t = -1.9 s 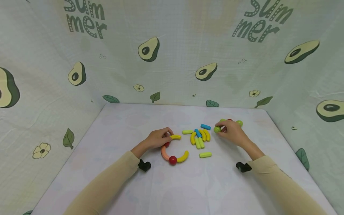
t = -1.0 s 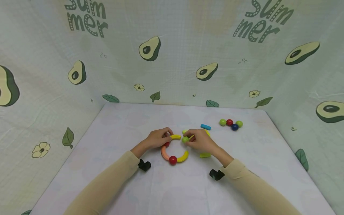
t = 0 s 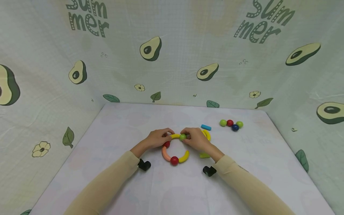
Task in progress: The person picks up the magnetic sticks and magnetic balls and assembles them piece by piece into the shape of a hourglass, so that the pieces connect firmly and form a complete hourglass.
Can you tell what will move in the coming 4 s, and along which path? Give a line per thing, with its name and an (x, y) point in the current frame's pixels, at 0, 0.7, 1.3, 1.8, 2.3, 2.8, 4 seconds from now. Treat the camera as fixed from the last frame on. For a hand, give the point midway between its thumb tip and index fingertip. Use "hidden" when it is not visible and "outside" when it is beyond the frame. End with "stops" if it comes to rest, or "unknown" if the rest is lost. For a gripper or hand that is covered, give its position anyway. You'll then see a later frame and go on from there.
right hand: (183, 139) (189, 148) (187, 158) (188, 156) (186, 152) (186, 147) (185, 142)

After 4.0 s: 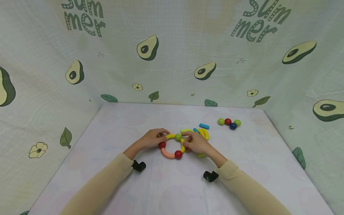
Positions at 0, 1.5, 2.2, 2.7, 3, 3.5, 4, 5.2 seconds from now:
short blue magnetic stick: (204, 126) (204, 126) (204, 126) (203, 125) (202, 122) (189, 125) (183, 127) (179, 131)
right hand: (183, 141) (190, 138) (207, 125) (205, 125) (203, 122) (191, 127) (184, 130) (180, 133)

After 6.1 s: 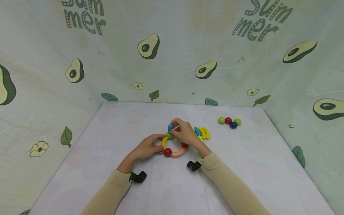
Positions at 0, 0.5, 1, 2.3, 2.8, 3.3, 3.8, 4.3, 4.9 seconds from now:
left hand: (166, 144) (165, 144) (164, 140) (167, 129) stops
right hand: (171, 130) (168, 130) (168, 129) (183, 124) (186, 130) (185, 129) (185, 128) (187, 132) (186, 135)

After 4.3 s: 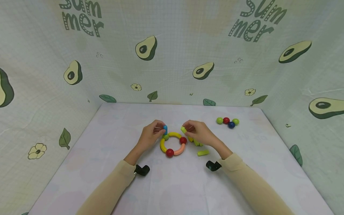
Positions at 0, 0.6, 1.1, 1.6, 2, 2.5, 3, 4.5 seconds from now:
short light green magnetic stick: (203, 153) (203, 153) (203, 153) (203, 153) (203, 153) (203, 153) (203, 153) (186, 142)
right hand: (185, 132) (184, 135) (183, 133) (181, 129) (182, 129) (187, 130) (199, 145) (187, 144)

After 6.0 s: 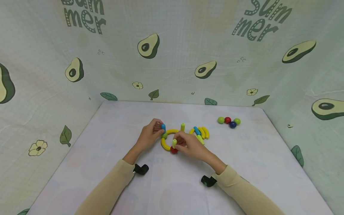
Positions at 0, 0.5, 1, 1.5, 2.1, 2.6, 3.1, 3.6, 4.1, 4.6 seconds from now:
green magnetic ball: (221, 120) (221, 120) (221, 120) (222, 120) (218, 123) (210, 121) (191, 119) (183, 122) (181, 122) (176, 123)
right hand: (175, 146) (175, 145) (207, 131) (221, 121) (219, 124) (210, 122) (191, 120) (182, 122) (181, 123) (177, 125)

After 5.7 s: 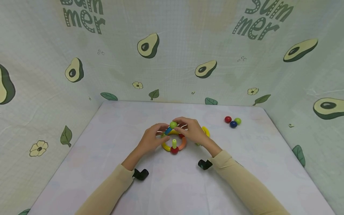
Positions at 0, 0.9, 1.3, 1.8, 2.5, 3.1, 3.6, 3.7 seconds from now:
green magnetic ball: (174, 125) (174, 127) (174, 128) stops
right hand: (174, 127) (175, 128) (176, 130) (176, 132) (177, 134) (177, 133) (187, 129) (192, 129)

